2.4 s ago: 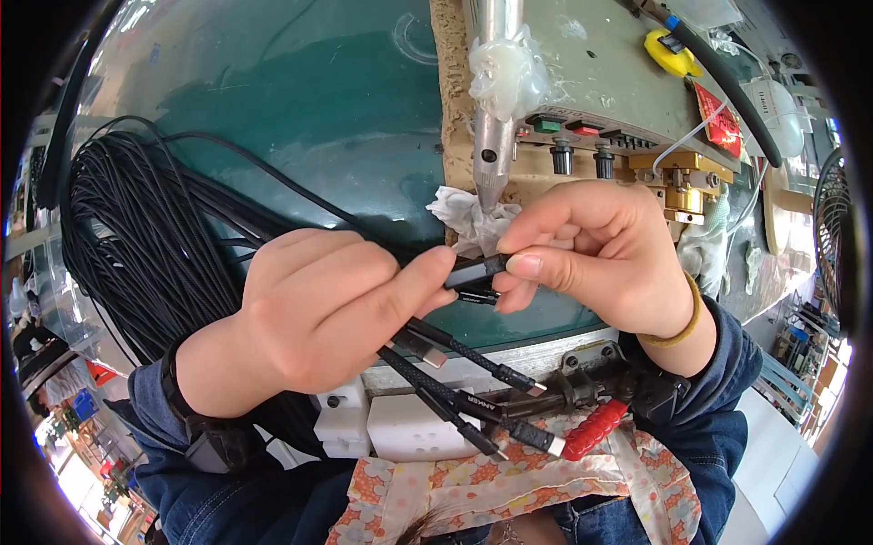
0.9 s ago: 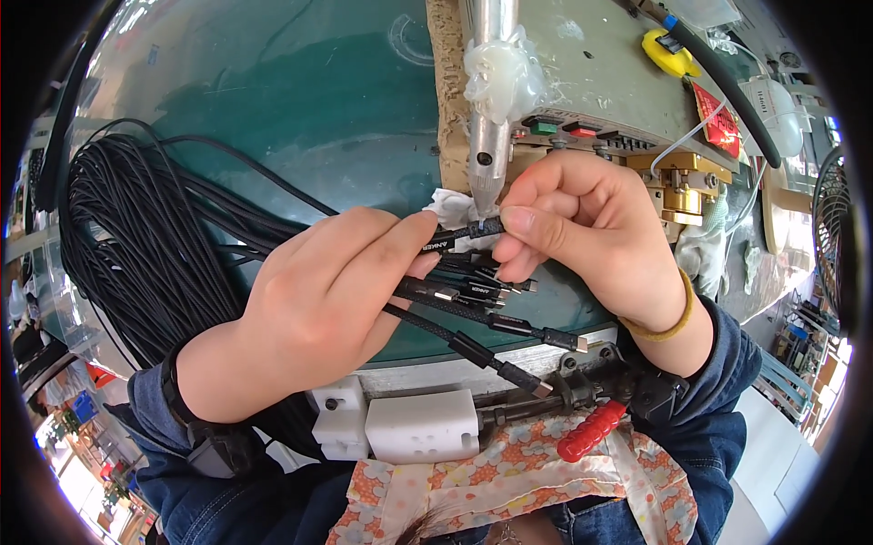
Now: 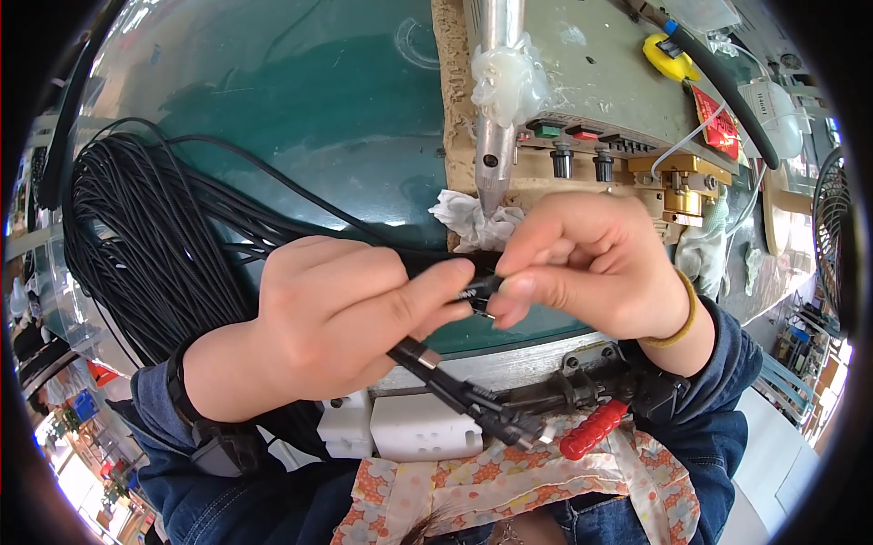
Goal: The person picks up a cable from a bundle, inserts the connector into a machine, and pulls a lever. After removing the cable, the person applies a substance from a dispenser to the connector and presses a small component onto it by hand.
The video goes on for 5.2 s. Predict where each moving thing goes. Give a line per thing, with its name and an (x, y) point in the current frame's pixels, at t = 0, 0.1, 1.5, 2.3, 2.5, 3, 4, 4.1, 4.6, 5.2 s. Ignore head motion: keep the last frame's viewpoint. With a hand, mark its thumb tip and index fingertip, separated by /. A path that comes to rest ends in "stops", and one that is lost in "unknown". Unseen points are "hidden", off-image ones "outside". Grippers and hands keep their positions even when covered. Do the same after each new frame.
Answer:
left hand: (436, 314)/(454, 266) (437, 318)/(455, 270) (398, 263)/(447, 222) (400, 275)/(437, 234) (407, 308)/(430, 261) (432, 311)/(454, 267) (411, 272)/(432, 227) (406, 277)/(431, 232) (433, 305)/(447, 270) (425, 268)/(433, 238)
right hand: (515, 282)/(510, 276) (511, 286)/(508, 282) (516, 233)/(510, 220) (515, 268)/(517, 262) (517, 289)/(515, 276) (544, 324)/(558, 307) (519, 239)/(520, 219) (519, 246)/(520, 225) (523, 308)/(525, 291) (508, 253)/(504, 225)

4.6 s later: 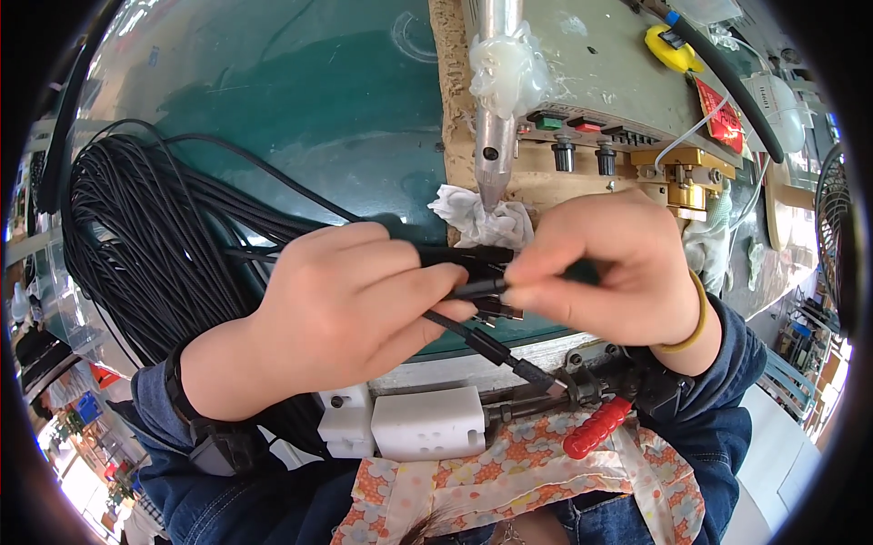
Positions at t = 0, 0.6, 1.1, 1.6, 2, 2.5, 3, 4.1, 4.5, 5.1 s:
bundle of black cables: (170, 243) (171, 244) (174, 243) (181, 239) (160, 266) (159, 311) (177, 397) (181, 392) (187, 393) (189, 405)
red-handled press lever: (597, 426) (597, 426) (597, 426) (597, 426) (597, 426) (600, 485) (730, 398) (746, 374) (690, 429) (747, 372)
left hand: (432, 301)/(446, 264) (423, 263)/(432, 232) (418, 254)/(423, 221) (434, 263)/(447, 224) (425, 302)/(461, 248) (372, 290)/(383, 268) (341, 429)/(397, 416) (330, 426)/(384, 399) (327, 429)/(368, 407) (337, 440)/(376, 418)
right hand: (524, 303)/(526, 285) (508, 246)/(504, 218) (512, 249)/(510, 219) (519, 264)/(516, 241) (512, 299)/(523, 274) (557, 434)/(584, 422) (739, 321)/(710, 348) (781, 335)/(749, 351) (684, 357)/(664, 367) (781, 335)/(749, 349)

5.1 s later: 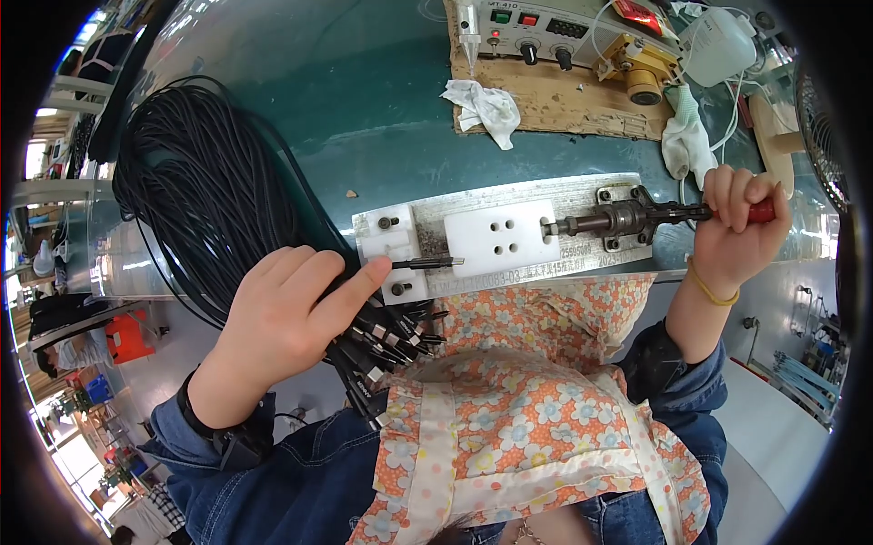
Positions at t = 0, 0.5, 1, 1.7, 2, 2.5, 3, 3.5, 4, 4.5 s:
bundle of black cables: (216, 215) (217, 218) (223, 212) (224, 210) (224, 205) (227, 207) (228, 199) (229, 199) (200, 207) (196, 204)
red-handled press lever: (749, 211) (634, 227) (693, 213) (664, 227) (690, 215) (654, 230) (708, 219) (648, 229) (735, 225) (730, 205)
left hand: (340, 307)/(382, 265) (313, 310)/(345, 260) (337, 312)/(343, 270) (332, 313)/(348, 272) (346, 310)/(351, 276) (346, 298)/(374, 259) (343, 306)/(360, 268) (340, 302)/(370, 255) (381, 295)/(406, 250) (369, 281)/(404, 234)
right hand: (776, 188)/(749, 207) (633, 196)/(636, 211) (662, 192)/(666, 207) (619, 207)/(637, 216) (654, 201)/(664, 211) (667, 211)/(668, 214) (721, 210)/(692, 211) (639, 217)/(651, 221) (753, 202)/(727, 218) (758, 181)/(733, 197)

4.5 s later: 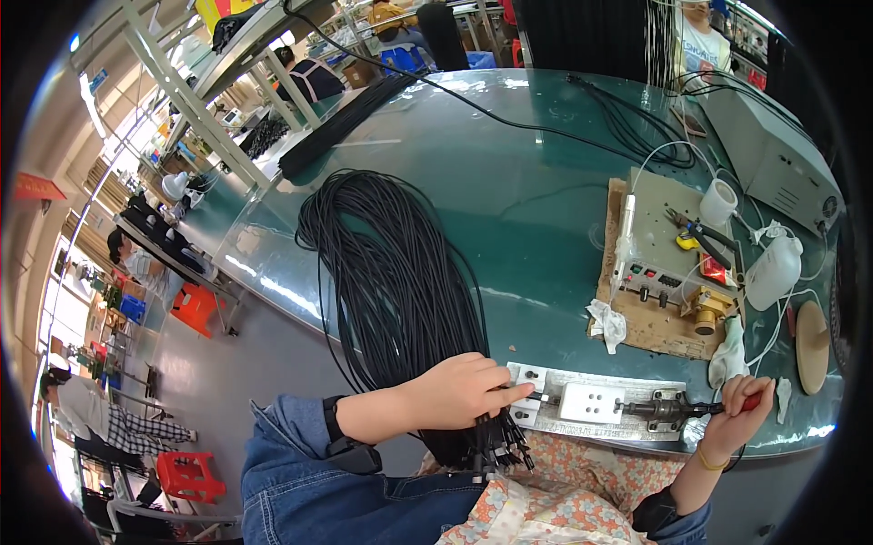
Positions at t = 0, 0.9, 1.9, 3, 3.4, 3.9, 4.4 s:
bundle of black cables: (406, 293) (402, 293) (408, 292) (426, 313) (434, 315) (439, 313) (431, 313)
red-handled press lever: (746, 402) (674, 404) (725, 407) (744, 401) (668, 411) (724, 406) (681, 412)
left hand: (495, 404)/(534, 383) (496, 403)/(527, 388) (488, 402)/(532, 384) (477, 399)/(517, 384) (471, 411)/(515, 387) (492, 391)/(532, 374) (478, 388)/(526, 360)
right hand: (771, 381)/(749, 396) (656, 395)/(671, 407) (724, 385)/(714, 405) (763, 378)/(743, 396) (649, 403)/(660, 402) (710, 392)/(707, 401) (675, 388)/(680, 408)

